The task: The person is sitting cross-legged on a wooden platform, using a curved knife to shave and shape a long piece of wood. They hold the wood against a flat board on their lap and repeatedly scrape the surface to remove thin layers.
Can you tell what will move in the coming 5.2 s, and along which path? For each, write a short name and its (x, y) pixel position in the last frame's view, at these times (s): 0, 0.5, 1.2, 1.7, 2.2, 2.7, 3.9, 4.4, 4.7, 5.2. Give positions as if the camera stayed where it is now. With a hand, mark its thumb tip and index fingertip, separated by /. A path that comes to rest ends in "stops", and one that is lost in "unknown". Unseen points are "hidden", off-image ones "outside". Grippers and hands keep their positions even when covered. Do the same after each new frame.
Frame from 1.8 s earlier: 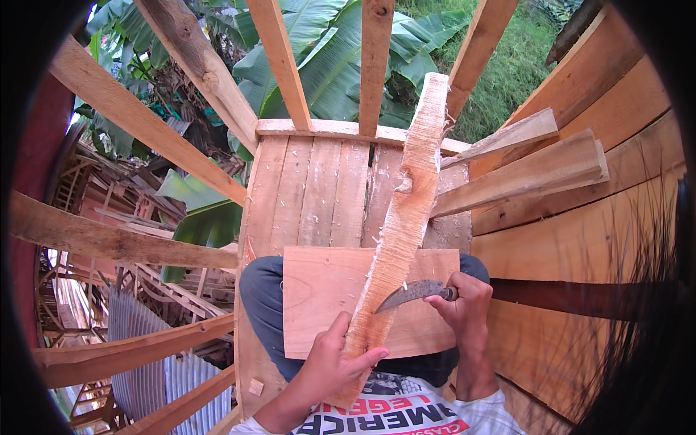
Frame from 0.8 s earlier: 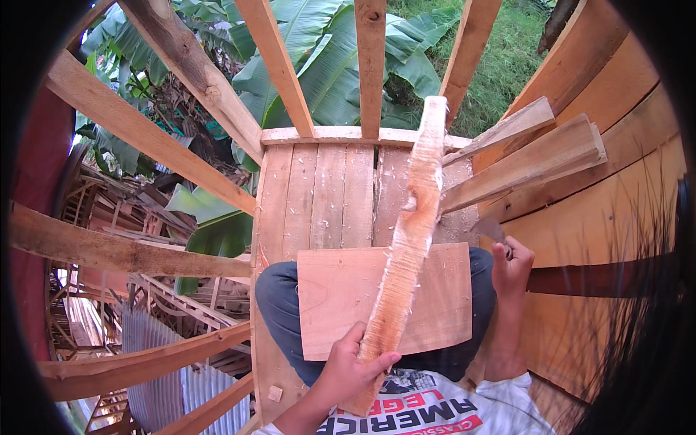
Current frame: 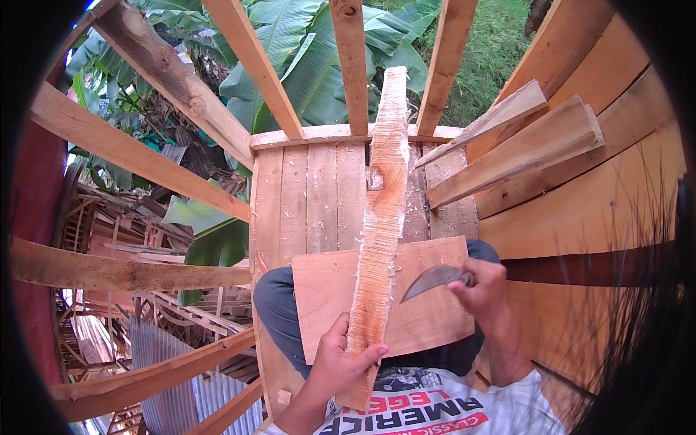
long knotted wood strip: (382, 226) (444, 257) (416, 227) (436, 246) (419, 227) (418, 223) (456, 254) (425, 224) stops
curved knife: (444, 275) (514, 205) (425, 288) (482, 207) (431, 278) (436, 287) (526, 212) (434, 305) (439, 291) (521, 233)
left hand: (388, 347)/(375, 328) (417, 366)/(407, 343) (410, 346)/(396, 322) (415, 361)/(405, 337) (416, 347)/(401, 319) (415, 344)/(399, 316) (429, 360)/(417, 334) (402, 351)/(390, 317) stops
right hand: (444, 280)/(474, 278) (500, 218)/(505, 239) (429, 290)/(456, 283) (466, 228)/(488, 242) (430, 286)/(463, 273) (438, 297)/(467, 285) (510, 222)/(510, 241) (451, 329)/(444, 324) (453, 318)/(452, 317) (503, 274)/(497, 268)

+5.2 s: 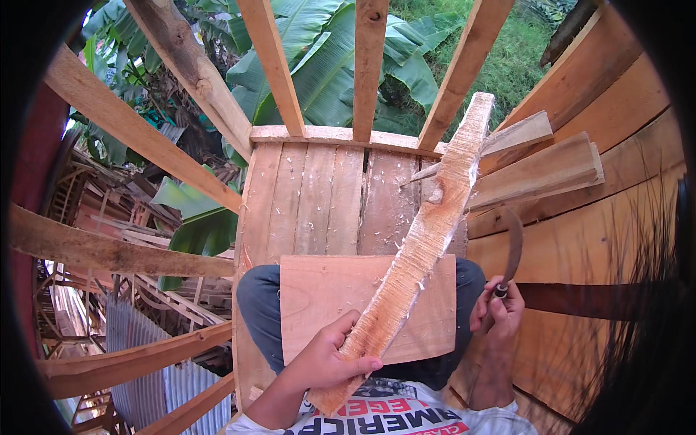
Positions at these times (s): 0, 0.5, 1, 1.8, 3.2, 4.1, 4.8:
long knotted wood strip: (426, 241) (438, 247) (429, 247) (451, 286) (440, 326) (421, 347) (402, 352)
curved knife: (513, 259) (424, 303) (425, 320) (444, 334) (434, 359) (522, 352) (422, 361)
left hand: (384, 363)/(378, 330) (388, 364)/(384, 328) (380, 367)/(378, 335) (392, 397)/(391, 364) (387, 427)/(386, 390) (381, 425)/(383, 389) (378, 423)/(377, 384)
right hand: (491, 297)/(486, 290) (443, 336)/(431, 335) (451, 352)/(437, 354) (449, 376)/(437, 378) (444, 393)/(435, 390) (483, 380)/(485, 372) (431, 395)/(443, 380)

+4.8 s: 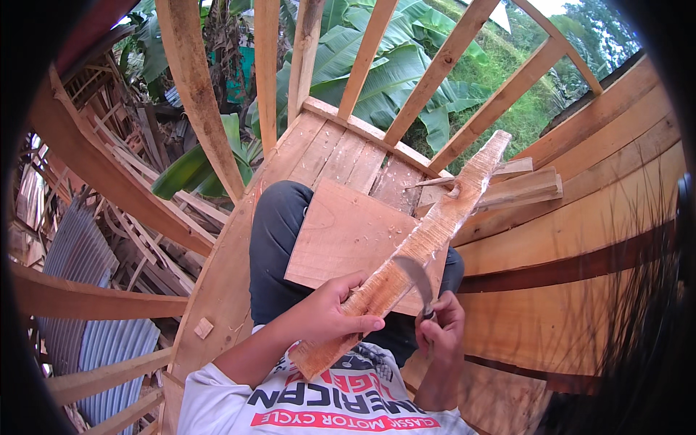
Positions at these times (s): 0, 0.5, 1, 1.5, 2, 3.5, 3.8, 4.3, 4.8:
long knotted wood strip: (424, 245) (413, 240) (418, 226) (379, 228) (374, 238) (377, 242) (374, 240) stops
curved knife: (422, 283) (499, 249) (460, 266) (378, 264) (376, 264) (364, 284) (409, 253) (394, 262) (382, 270)
left hand: (386, 322)/(384, 291) (375, 326)/(375, 290) (378, 309)/(374, 274) (350, 301)/(345, 272) (347, 307)/(338, 279) (355, 307)/(343, 282) (358, 304)/(344, 279) (353, 303)/(339, 282) (353, 307)/(339, 279)
right hand: (424, 321)/(436, 307) (478, 278)/(482, 281) (446, 297)/(453, 285) (394, 292)/(397, 280) (384, 285)/(392, 278) (391, 293)/(400, 285) (409, 282)/(418, 278) (396, 289)/(406, 281) (402, 285)/(411, 277)

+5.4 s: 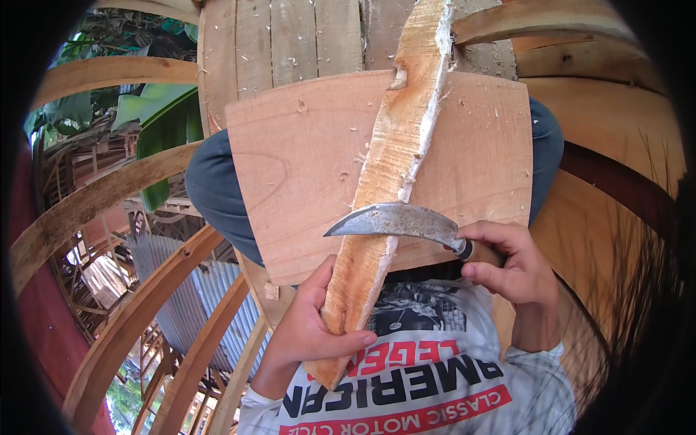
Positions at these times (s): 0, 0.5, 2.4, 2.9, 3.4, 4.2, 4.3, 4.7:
long knotted wood strip: (391, 158) (390, 159) (477, 71) (406, 38) (449, 44) (450, 64) (491, 142) (417, 46)
curved knife: (419, 222) (424, 231) (574, 80) (526, 99) (449, 164) (486, 110) (631, 70) (452, 158)
left hand: (378, 338)/(361, 252) (379, 334)/(361, 252) (371, 298)/(351, 249) (395, 250)/(395, 231) (413, 263)/(408, 236) (414, 288)/(415, 259) (406, 294)/(407, 268) (389, 256)/(387, 218)
right hand: (462, 273)/(453, 245) (480, 281)/(465, 249) (490, 128)/(521, 123) (503, 150)/(498, 147) (450, 192)/(490, 184) (519, 125)/(545, 136) (608, 78)/(586, 115) (446, 190)/(492, 175)

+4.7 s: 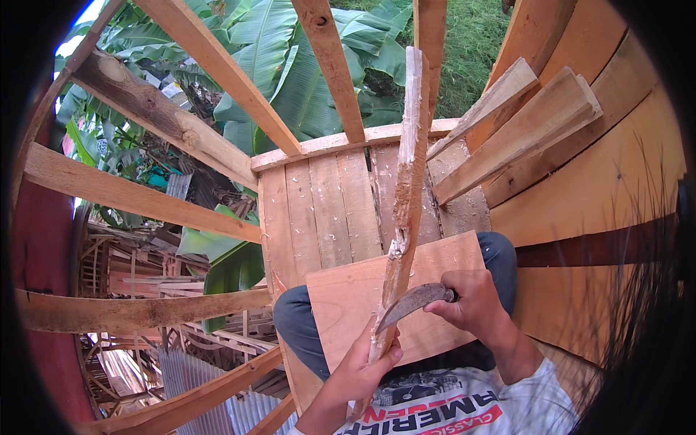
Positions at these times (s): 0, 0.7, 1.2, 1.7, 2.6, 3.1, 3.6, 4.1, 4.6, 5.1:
long knotted wood strip: (401, 239) (417, 248) (413, 247) (416, 253) (425, 259) (433, 257) (415, 252) (428, 254) (390, 249) (436, 248)
curved knife: (424, 295) (441, 268) (431, 288) (436, 289) (441, 285) (450, 247) (457, 264) (441, 276) (502, 231) (459, 241)
left hand: (400, 350)/(397, 332) (406, 349)/(400, 333) (400, 344)/(395, 323) (405, 343)/(396, 327) (417, 359)/(415, 341) (428, 340)/(429, 314) (414, 341)/(412, 324) (420, 362)/(418, 349) (401, 358)/(400, 344) (418, 356)/(417, 338)
right hand: (421, 310)/(451, 296) (438, 283)/(475, 271) (426, 305)/(456, 290) (435, 301)/(465, 290) (435, 300)/(467, 281) (449, 255)/(469, 239) (448, 280)/(469, 272) (433, 290)/(474, 270) (495, 242)/(512, 242) (451, 253)/(484, 245)

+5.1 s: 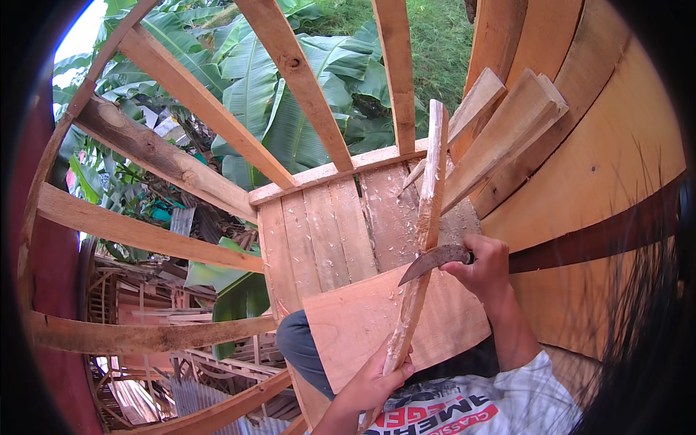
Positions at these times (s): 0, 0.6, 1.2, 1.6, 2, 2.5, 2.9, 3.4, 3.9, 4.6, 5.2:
long knotted wood strip: (422, 264) (390, 260) (400, 267) (398, 277) (367, 297) (381, 291) (383, 295) (379, 298) (341, 299) (420, 299) (411, 296)
curved knife: (443, 256) (439, 271) (453, 262) (456, 256) (466, 233) (430, 280) (434, 276) (429, 274) (437, 257) (454, 273) (442, 292)
left hand: (412, 367)/(411, 350) (390, 351)/(379, 336) (390, 355)/(363, 336) (379, 365)/(353, 344) (368, 386)/(344, 365) (369, 379)/(346, 365) (381, 382)/(357, 362) (376, 387)/(349, 364) (367, 381)/(337, 369) (409, 366)/(399, 344) (413, 355)/(412, 333)
right hand: (434, 267)/(468, 256) (438, 280)/(442, 285) (449, 275)/(466, 269) (451, 270)/(480, 261) (469, 245)/(494, 250) (425, 297)/(461, 283) (429, 290)/(471, 271) (422, 289)/(467, 266) (440, 267)/(460, 264) (420, 296)/(420, 288) (436, 301)/(435, 295)

